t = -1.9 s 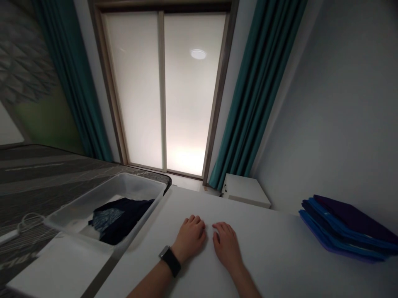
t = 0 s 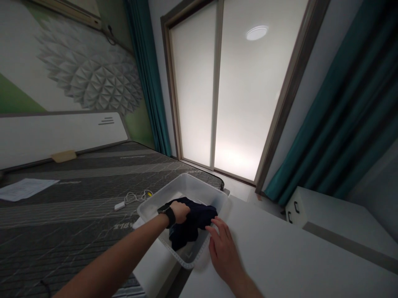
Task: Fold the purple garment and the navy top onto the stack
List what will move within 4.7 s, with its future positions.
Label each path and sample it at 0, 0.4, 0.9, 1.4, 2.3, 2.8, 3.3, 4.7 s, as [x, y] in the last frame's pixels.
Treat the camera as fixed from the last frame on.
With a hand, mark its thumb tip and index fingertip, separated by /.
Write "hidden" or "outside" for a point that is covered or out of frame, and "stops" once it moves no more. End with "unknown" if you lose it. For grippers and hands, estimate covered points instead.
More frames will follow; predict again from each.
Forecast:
navy top with patterned panels: [190, 221] [190, 220] [191, 228] [192, 230] [240, 243] [303, 292] outside outside
left hand: [185, 218]/[185, 219] [187, 197]/[183, 200] [187, 211]/[197, 198] [190, 206]/[191, 210] [251, 218]/[249, 220] [316, 262]/[305, 264] [307, 277]/[302, 288] [303, 295]/[301, 294]
right hand: [215, 238]/[205, 229] [211, 231]/[211, 214] [209, 217]/[198, 211] [218, 236]/[202, 226] [254, 228]/[252, 212] [329, 283]/[321, 266] outside/[335, 294] outside

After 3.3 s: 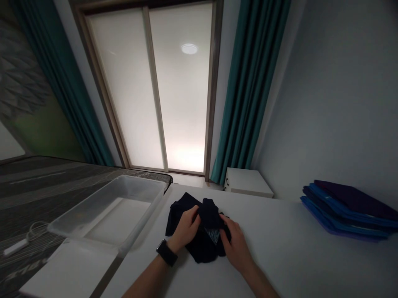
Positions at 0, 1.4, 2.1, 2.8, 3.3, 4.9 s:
navy top with patterned panels: [201, 228] [211, 229] [213, 222] [212, 230] [211, 231] [214, 243]
left hand: [202, 212]/[201, 220] [206, 226]/[206, 226] [189, 210]/[191, 210] [197, 216]/[198, 218] [195, 211]/[193, 217] [192, 233]/[195, 232]
right hand: [224, 229]/[218, 215] [245, 225]/[240, 219] [242, 219]/[240, 211] [246, 218]/[243, 221] [246, 218]/[244, 210] [250, 250]/[247, 232]

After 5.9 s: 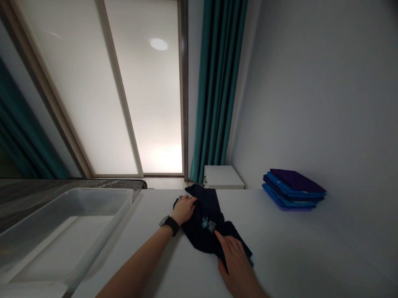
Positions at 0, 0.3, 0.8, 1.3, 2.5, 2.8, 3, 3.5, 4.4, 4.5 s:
navy top with patterned panels: [208, 222] [205, 224] [202, 226] [201, 177] [197, 209] [198, 215] [198, 221] [197, 229] stops
left hand: [192, 205]/[198, 202] [182, 206]/[185, 203] [171, 223]/[182, 223] unknown
right hand: [226, 259]/[216, 232] [230, 255]/[219, 228] [227, 247]/[218, 233] [222, 182]/[218, 174] [233, 228]/[217, 215] [236, 231]/[223, 228] [240, 240]/[225, 237] [240, 261]/[226, 253] [202, 228]/[198, 228] [204, 225]/[201, 227]

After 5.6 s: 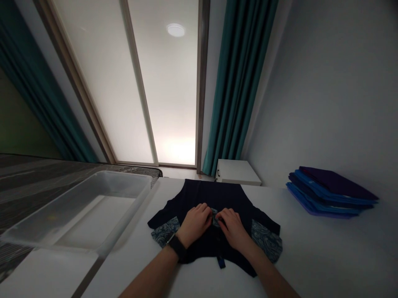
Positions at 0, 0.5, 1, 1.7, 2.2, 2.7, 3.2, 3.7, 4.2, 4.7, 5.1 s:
right hand: [220, 220]/[216, 221] [220, 220]/[215, 221] [225, 219]/[220, 219] [217, 214]/[218, 220] [220, 211]/[217, 212] [222, 210]/[219, 210] [218, 215]/[214, 214] stops

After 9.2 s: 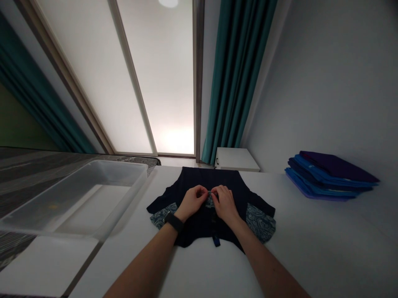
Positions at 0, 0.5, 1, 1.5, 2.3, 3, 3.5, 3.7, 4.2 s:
navy top with patterned panels: [211, 205] [211, 206] [211, 206] [212, 206] [211, 206] [213, 213] stops
left hand: [209, 194]/[208, 195] [210, 195]/[209, 196] [211, 198]/[214, 199] [210, 198]/[211, 194] [211, 197]/[213, 200] [212, 204]/[214, 206] stops
right hand: [213, 194]/[211, 195] [213, 196]/[211, 196] [213, 197]/[212, 199] [213, 197]/[211, 197] [214, 198]/[212, 199] [214, 203]/[212, 205] [215, 199]/[212, 202] [216, 198]/[212, 199] [214, 201]/[211, 201]

